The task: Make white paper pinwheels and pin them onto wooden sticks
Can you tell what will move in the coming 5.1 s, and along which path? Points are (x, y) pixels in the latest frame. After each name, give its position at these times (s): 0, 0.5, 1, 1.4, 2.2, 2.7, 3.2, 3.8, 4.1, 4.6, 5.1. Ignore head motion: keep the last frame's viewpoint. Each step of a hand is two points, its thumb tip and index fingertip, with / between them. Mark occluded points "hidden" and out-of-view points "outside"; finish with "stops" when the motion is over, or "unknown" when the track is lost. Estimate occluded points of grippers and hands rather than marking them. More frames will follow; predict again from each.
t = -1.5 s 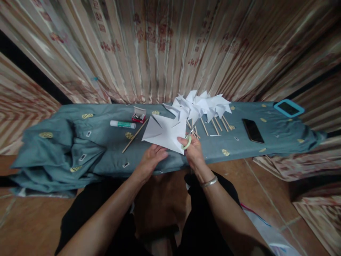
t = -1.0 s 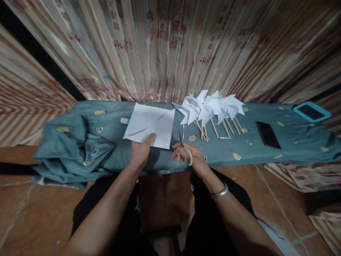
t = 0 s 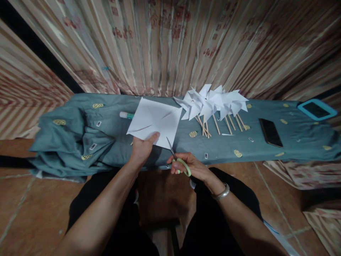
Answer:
white paper square with diagonal cuts: (156, 122) (154, 122) (156, 125) (158, 126) (162, 129) (163, 130) (162, 128) (164, 131) (163, 131) (160, 130) (166, 133)
green-handled scissors: (176, 159) (175, 158) (175, 158) (175, 158) (176, 156) (176, 155) (176, 156) (178, 158) (177, 158) (177, 161) (203, 143)
left hand: (160, 132)/(153, 124) (159, 132)/(151, 125) (161, 134)/(153, 126) (162, 136)/(155, 127) (164, 139)/(159, 131) (165, 140)/(161, 133) (165, 139)/(160, 131) (168, 142)/(162, 134) (166, 141)/(160, 132) (165, 140)/(158, 131) (172, 143)/(165, 136)
right hand: (171, 164)/(170, 168) (169, 166)/(167, 166) (167, 168)/(167, 165) (167, 166)/(167, 164) (167, 166)/(168, 163) (168, 162)/(168, 164) (166, 163)/(170, 165) (168, 165)/(174, 168) (167, 166)/(173, 168) (168, 169)/(172, 172) (201, 149)/(207, 142)

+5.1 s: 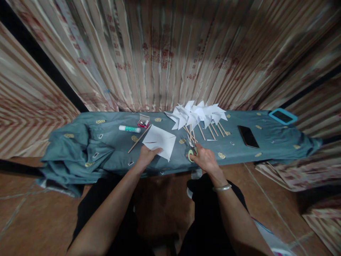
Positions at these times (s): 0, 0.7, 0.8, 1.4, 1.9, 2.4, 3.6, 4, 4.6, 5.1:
green and white glue stick: (132, 129) (132, 129) (132, 129) (129, 127) (155, 140) (169, 135) (166, 135) (163, 135) (160, 135) (160, 137)
white glue stick cap: (122, 128) (122, 128) (122, 129) (121, 135) (147, 149) (131, 146) (125, 139) stops
left hand: (163, 148)/(158, 144) (129, 138)/(127, 131) (127, 135)/(128, 125) (128, 134)/(127, 134) (153, 147)/(155, 147) (138, 146)/(138, 143) (162, 157)/(163, 147) (162, 157)/(163, 148) stops
right hand: (190, 154)/(195, 147) (182, 144)/(182, 142) (176, 145)/(176, 142) unknown

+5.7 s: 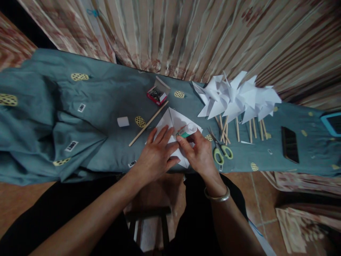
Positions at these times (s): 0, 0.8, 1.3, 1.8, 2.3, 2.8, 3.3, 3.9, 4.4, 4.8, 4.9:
green and white glue stick: (186, 132) (189, 128) (185, 127) (185, 131) (195, 129) (206, 127) (190, 135) (180, 135) (176, 139) (150, 126) (137, 121)
white glue stick cap: (123, 122) (123, 122) (123, 122) (123, 122) (123, 122) (134, 125) (146, 129) (157, 139) (159, 145) (134, 132) (122, 126)
left hand: (177, 159)/(179, 145) (177, 159)/(181, 144) (177, 160)/(180, 146) (177, 160)/(180, 146) (177, 160)/(182, 145) (154, 136)/(155, 115) (146, 134)/(147, 123) (162, 144)/(163, 132) (163, 148)/(165, 137) (143, 135)/(142, 126) (130, 129)/(129, 122)
right hand: (179, 137)/(181, 134) (181, 134)/(184, 131) (177, 132)/(181, 130) (177, 137)/(180, 135) (188, 133)/(189, 128) (211, 124)/(204, 124) (197, 130)/(191, 129) (186, 134)/(183, 132) (179, 139)/(176, 136) (186, 140)/(184, 134) (197, 144)/(193, 140)

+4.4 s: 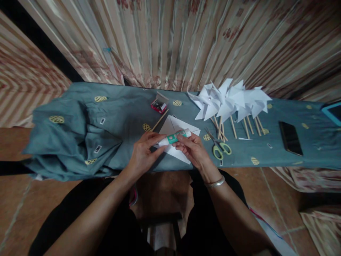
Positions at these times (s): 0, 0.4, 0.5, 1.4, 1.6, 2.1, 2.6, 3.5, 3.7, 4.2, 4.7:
green and white glue stick: (176, 137) (155, 130) (145, 127) (148, 126) stops
white glue stick cap: (163, 143) (143, 135) (133, 132) stops
left hand: (167, 146)/(168, 137) (150, 137)/(149, 131) (140, 134)/(138, 129) (174, 157)/(178, 153) (175, 156)/(178, 152) (177, 156)/(179, 153) (175, 148)/(176, 141) (176, 150)/(179, 148) (176, 150)/(179, 148) stops
right hand: (178, 137)/(176, 136) (184, 138)/(183, 134) (194, 141)/(192, 139) (191, 163)/(185, 146) (188, 164)/(184, 146) (187, 158)/(184, 150) (184, 146)/(182, 146) (187, 148)/(180, 141) (187, 148)/(179, 140) (183, 146)/(175, 137) (179, 145)/(174, 139)

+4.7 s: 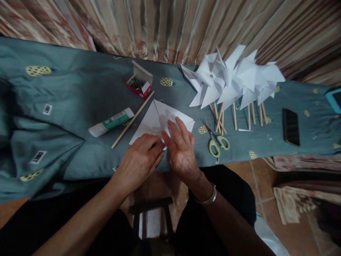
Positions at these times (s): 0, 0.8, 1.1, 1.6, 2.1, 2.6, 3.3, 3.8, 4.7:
white paper square with diagonal cuts: (162, 128) (164, 131) (164, 135) (165, 135) (171, 141) stops
left hand: (162, 151)/(165, 150) (152, 146)/(156, 145) (148, 144)/(155, 141) (168, 162)/(169, 156) (164, 169)/(168, 165) (166, 170)/(173, 162) (168, 169)/(172, 164) stops
right hand: (167, 143)/(159, 134) (189, 136)/(183, 123) (192, 146)/(184, 140) (190, 147)/(182, 141) (190, 159)/(184, 151) (180, 152)/(178, 152) (175, 149)/(175, 149) (177, 149)/(170, 144) (176, 154)/(165, 144)

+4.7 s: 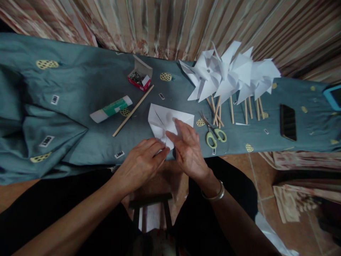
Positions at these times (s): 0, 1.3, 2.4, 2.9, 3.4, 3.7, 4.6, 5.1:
left hand: (166, 156)/(169, 153) (160, 150)/(164, 147) (171, 155)/(173, 152) (170, 157)/(172, 154) (169, 157)/(176, 151) stops
right hand: (174, 144)/(164, 134) (191, 127)/(186, 116) (197, 147)/(183, 139) (186, 146)/(184, 144) (179, 138)/(176, 135) (179, 136)/(175, 135) (176, 137)/(170, 135) (175, 136)/(168, 132)

